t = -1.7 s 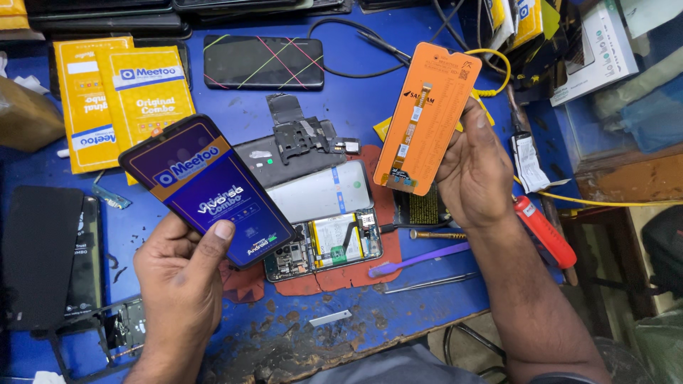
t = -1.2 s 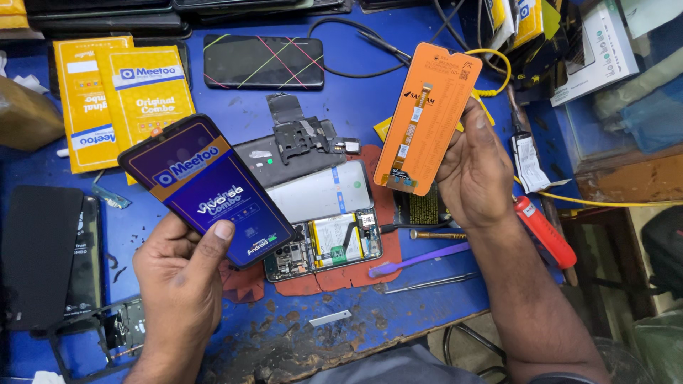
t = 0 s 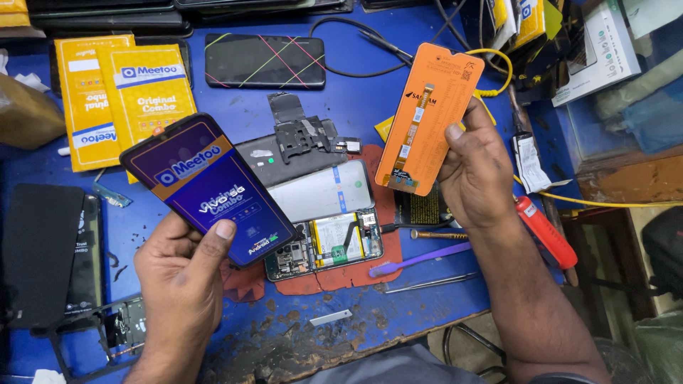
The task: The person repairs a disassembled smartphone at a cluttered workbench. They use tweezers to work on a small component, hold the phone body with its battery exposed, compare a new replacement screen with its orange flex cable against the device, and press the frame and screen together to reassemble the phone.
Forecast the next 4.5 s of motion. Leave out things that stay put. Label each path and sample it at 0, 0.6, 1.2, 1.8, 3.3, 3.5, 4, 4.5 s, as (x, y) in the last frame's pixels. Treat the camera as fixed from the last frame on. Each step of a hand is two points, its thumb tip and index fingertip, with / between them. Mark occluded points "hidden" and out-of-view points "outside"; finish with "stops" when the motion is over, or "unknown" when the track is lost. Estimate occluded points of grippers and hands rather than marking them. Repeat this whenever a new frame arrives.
phone body with Meetoo screen film and exposed battery: (207, 190) (209, 189) (209, 189) (215, 189) (244, 190) (226, 196) (199, 225) (203, 225)
orange-backed replacement screen with flex cable: (429, 118) (428, 119) (428, 120) (431, 118) (405, 137) stops
left hand: (226, 223)/(231, 209) (226, 223)/(229, 210) (226, 223)/(227, 206) (229, 224)/(234, 213) (244, 231)/(241, 192) (247, 250)/(201, 175) (222, 236)/(224, 181) (222, 237)/(228, 181)
right hand: (454, 126)/(444, 94) (434, 142)/(441, 92) (432, 160)/(442, 92) (434, 145)/(442, 87) (280, 229)/(278, 205) (271, 222)/(271, 208) (265, 271)/(262, 242) (311, 209)/(307, 199)

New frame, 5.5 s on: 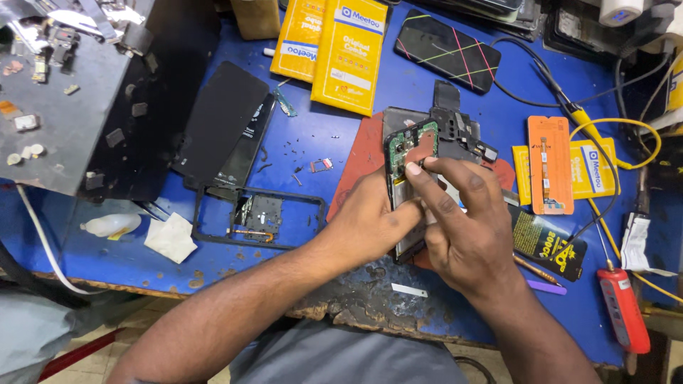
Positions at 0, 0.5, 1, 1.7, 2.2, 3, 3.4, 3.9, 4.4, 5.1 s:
phone body with Meetoo screen film and exposed battery: (413, 189) (407, 178) (441, 128) (424, 136) (425, 136) (421, 139) (434, 139) (242, 173) outside (181, 306)
hollow black phone frame: (259, 217) (259, 217) (259, 217) (259, 217) (259, 217) (259, 217) (259, 217) (259, 217) (259, 217) (339, 193)
left hand: (418, 201)/(419, 192) (418, 189)/(431, 168) (415, 179)/(394, 97) (410, 165)/(412, 146) (408, 166)/(412, 148) (406, 169)/(408, 151) (430, 181)/(414, 125) (296, 208)/(282, 114) outside/(23, 297) (197, 327)/(205, 247)
right hand: (434, 207)/(410, 167) (434, 205)/(434, 164) (440, 182)/(454, 153) (430, 192)/(434, 162) (428, 191)/(431, 163) (425, 195)/(425, 174) (440, 188)/(457, 169) (373, 237)/(389, 198) (273, 268)/(263, 192) (351, 224)/(335, 173)

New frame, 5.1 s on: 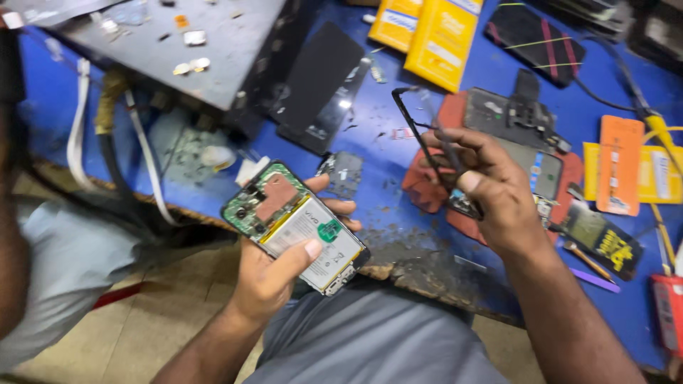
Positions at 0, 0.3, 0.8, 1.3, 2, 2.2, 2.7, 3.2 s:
phone body with Meetoo screen film and exposed battery: (296, 228) (358, 213) (399, 198) (421, 197) (424, 198) (424, 200) (428, 202) (431, 202)
hollow black phone frame: (438, 153) (482, 161) (508, 188) (445, 186) (434, 192) (433, 194) stops
left hand: (311, 248)/(318, 181) (378, 232)/(387, 173) (420, 235)/(420, 163) (426, 244)/(435, 162) (423, 243)/(441, 216) (423, 243)/(441, 212) (426, 241)/(440, 213) (430, 238)/(445, 207)
right hand: (459, 176)/(438, 132) (551, 181)/(495, 150) (535, 219)/(525, 160) (440, 228)/(445, 192) (437, 231)/(427, 198) (437, 234)/(426, 200) (443, 235)/(427, 200) (449, 232)/(432, 199)

